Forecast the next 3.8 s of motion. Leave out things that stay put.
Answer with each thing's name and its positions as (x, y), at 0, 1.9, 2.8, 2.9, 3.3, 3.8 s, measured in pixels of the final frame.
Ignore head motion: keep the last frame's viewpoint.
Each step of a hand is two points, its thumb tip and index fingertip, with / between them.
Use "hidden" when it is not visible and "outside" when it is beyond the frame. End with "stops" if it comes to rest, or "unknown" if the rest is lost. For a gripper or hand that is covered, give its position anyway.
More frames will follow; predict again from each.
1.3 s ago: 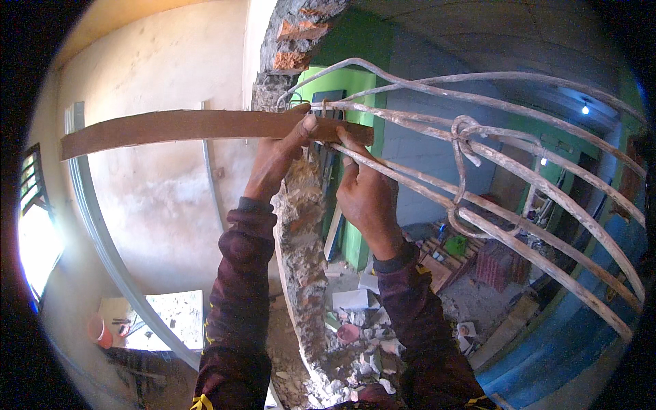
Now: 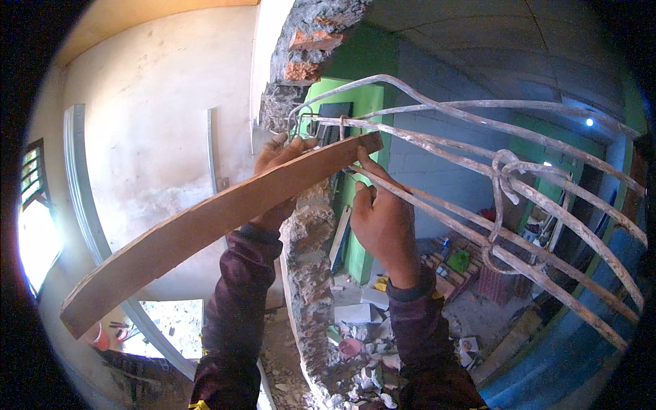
long brown wooden strip: (228, 210) (236, 211) (234, 222) stops
thin tie wire: hidden hidden (343, 127) (351, 130) (382, 144) hidden
left hand: (299, 147)/(306, 141) (329, 148)/(329, 131) (335, 130)/(338, 123) (338, 137)/(342, 127) (352, 156)/(366, 142) (351, 155)/(367, 141)

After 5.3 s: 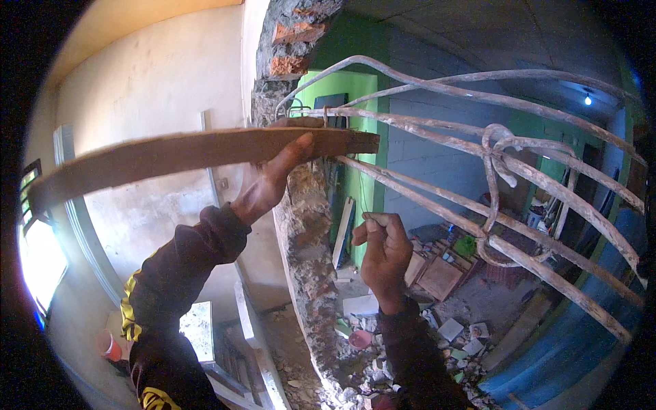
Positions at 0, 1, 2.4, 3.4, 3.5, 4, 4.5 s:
long brown wooden strip: (205, 150) (198, 177) (188, 162) (204, 166) (206, 166) (207, 168) (209, 159)
thin tie wire: (362, 190) (334, 162) hidden (350, 162) (353, 164) (347, 151) (350, 152)
right hand: (369, 219)/(362, 217) (346, 177)/(335, 164) (344, 200)/(340, 209) (356, 180)/(349, 171) (359, 183)/(351, 177) (355, 177)/(345, 167) (333, 177)/(331, 177)

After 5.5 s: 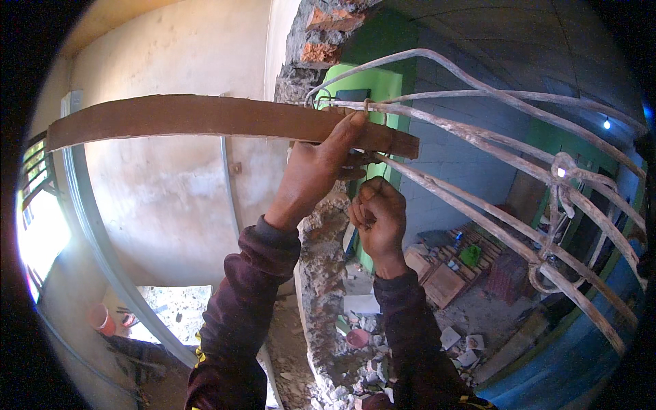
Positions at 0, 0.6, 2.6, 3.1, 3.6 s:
long brown wooden strip: (234, 116) (233, 118) (218, 73) (211, 102) (213, 125)
left hand: (356, 121)/(361, 119) (352, 122)/(360, 125) (406, 128)/(406, 121) (387, 134)/(383, 128) (379, 132)/(381, 128)
right hand: (369, 186)/(367, 202) (383, 181)/(368, 196) (413, 179)/(422, 162) (401, 180)/(393, 166) (391, 180)/(395, 167)

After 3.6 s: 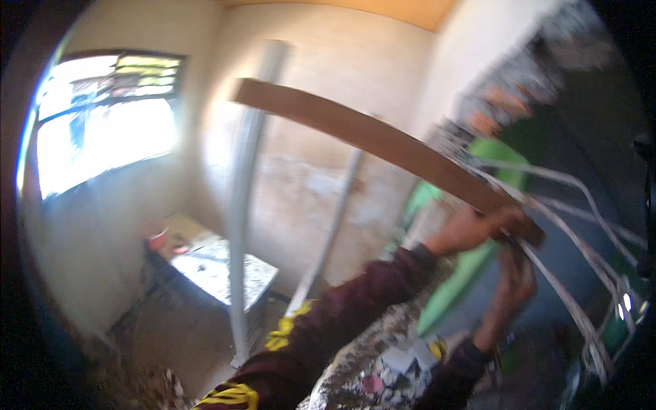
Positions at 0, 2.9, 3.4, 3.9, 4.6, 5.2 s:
left hand: (515, 215)/(515, 211) outside (195, 401)/(197, 400) (178, 379)/(176, 378) (180, 243)/(182, 241) (207, 254)/(213, 252)
right hand: (505, 254)/(509, 245) outside outside/(376, 401) unknown

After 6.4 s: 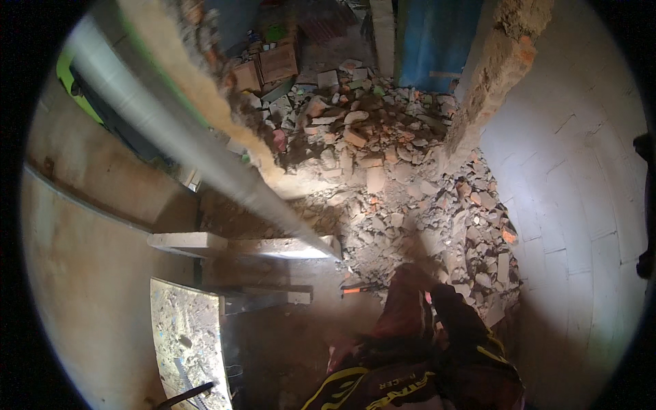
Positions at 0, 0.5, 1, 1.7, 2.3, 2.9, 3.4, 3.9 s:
pincers with orange and black handles: (187, 396) (455, 85) outside hidden hidden hidden hidden hidden
left hand: (204, 382)/(189, 354) (450, 130)/(436, 115) unknown
right hand: (394, 283)/(389, 278) (439, 175)/(424, 176) outside unknown

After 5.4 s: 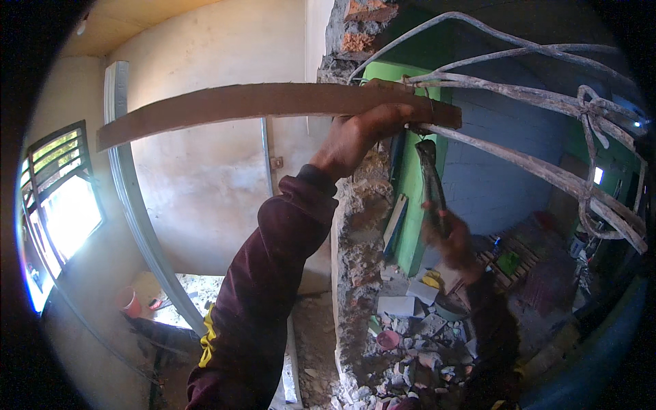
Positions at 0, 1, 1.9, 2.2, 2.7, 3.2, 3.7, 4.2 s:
long brown wooden strip: (282, 99) (273, 93) (262, 83) (263, 82) (267, 90) (270, 86) (274, 87) (275, 88)
pincers with orange and black handles: (433, 189) (401, 200) (410, 192) (404, 207) (414, 204) (412, 210) (413, 206) (406, 206)
left hand: (396, 110)/(407, 103) (403, 107)/(406, 99) (435, 193)/(394, 173) (372, 74)/(393, 86) (369, 79)/(389, 85) stops
right hand: (426, 225)/(423, 206) (416, 267)/(386, 250) (368, 248)/(366, 241) (400, 269)/(373, 241) (392, 249)/(414, 226) (404, 244)/(392, 222) (406, 237)/(400, 210) (396, 240)/(390, 213)

